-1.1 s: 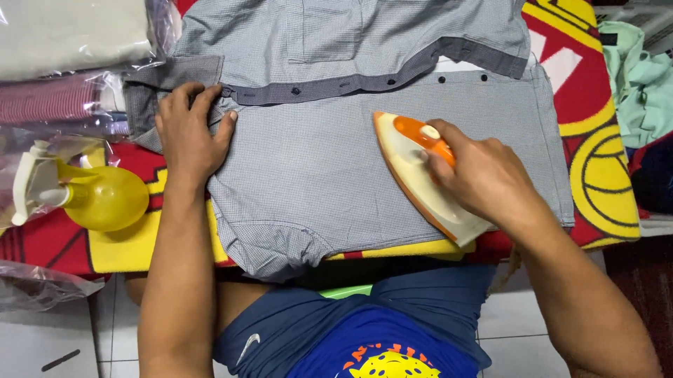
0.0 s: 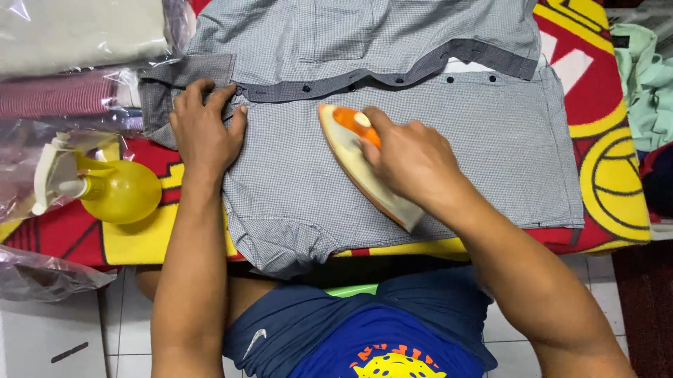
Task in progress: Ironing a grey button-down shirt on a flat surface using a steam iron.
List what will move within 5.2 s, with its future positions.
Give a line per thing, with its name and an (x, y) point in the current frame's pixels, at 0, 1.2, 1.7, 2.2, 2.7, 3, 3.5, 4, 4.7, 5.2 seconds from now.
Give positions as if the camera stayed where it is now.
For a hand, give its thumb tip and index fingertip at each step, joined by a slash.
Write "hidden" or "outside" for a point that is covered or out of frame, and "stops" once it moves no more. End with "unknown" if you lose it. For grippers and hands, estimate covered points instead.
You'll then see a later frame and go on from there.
orange and cream steam iron: (370, 165) (371, 178) (369, 196) (470, 175) (586, 159) (585, 136) (596, 198) (590, 118) (539, 183) (468, 216)
right hand: (364, 145)/(367, 115) (370, 163)/(368, 136) (367, 201)/(357, 168) (466, 166)/(467, 129) (600, 129)/(624, 115) (602, 102)/(632, 88) (611, 171)/(640, 160) (614, 81)/(639, 70) (541, 176)/(544, 148) (469, 214)/(455, 185)

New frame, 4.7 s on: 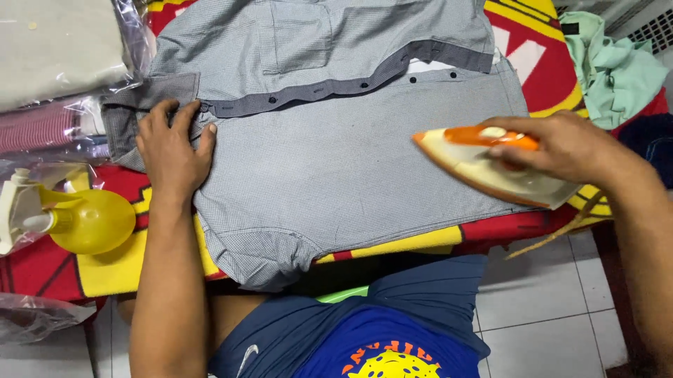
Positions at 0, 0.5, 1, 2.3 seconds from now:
orange and cream steam iron: (498, 162) (436, 201) (569, 143) outside
right hand: (499, 155)/(499, 129) (435, 198)/(421, 173) (570, 121)/(593, 99) outside

